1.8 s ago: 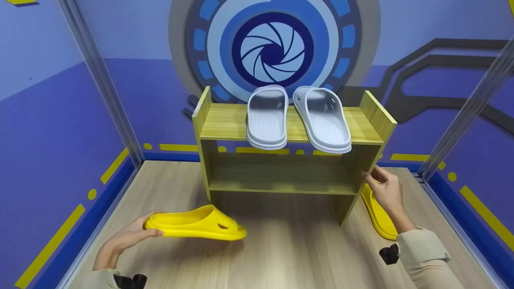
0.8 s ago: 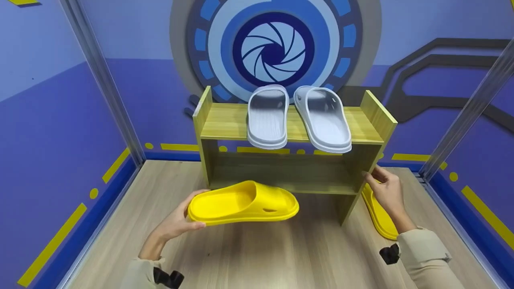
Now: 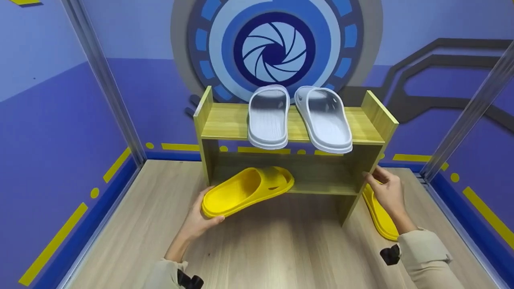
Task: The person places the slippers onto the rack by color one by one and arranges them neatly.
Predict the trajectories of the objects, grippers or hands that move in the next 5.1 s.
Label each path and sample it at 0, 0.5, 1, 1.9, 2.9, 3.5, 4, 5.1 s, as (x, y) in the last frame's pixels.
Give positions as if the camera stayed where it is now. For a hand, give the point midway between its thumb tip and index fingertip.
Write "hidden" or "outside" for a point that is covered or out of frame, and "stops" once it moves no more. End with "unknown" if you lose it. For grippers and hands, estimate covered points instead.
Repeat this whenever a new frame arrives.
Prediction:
yellow slipper: (247, 191) (248, 185) (247, 181) (257, 178) stops
left hand: (222, 204) (228, 203) (234, 202) (253, 202) (231, 180) (208, 166) stops
right hand: (368, 170) (368, 170) (369, 170) (368, 170) (368, 170) (368, 170) (368, 170) (399, 210)

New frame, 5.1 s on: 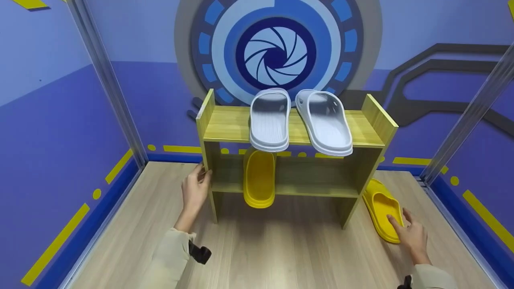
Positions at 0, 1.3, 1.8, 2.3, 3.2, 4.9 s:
right hand: (398, 213) (392, 231) (395, 230) (397, 228) (405, 231) unknown

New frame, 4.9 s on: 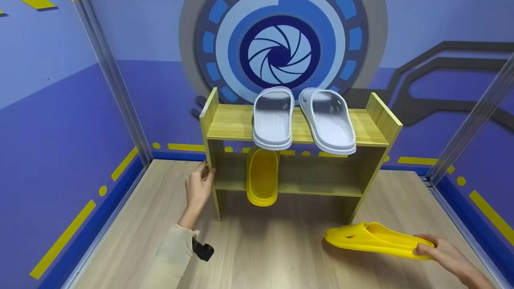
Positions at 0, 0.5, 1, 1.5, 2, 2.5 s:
yellow slipper: hidden (353, 225) (345, 198) (334, 184) (317, 179) (311, 175)

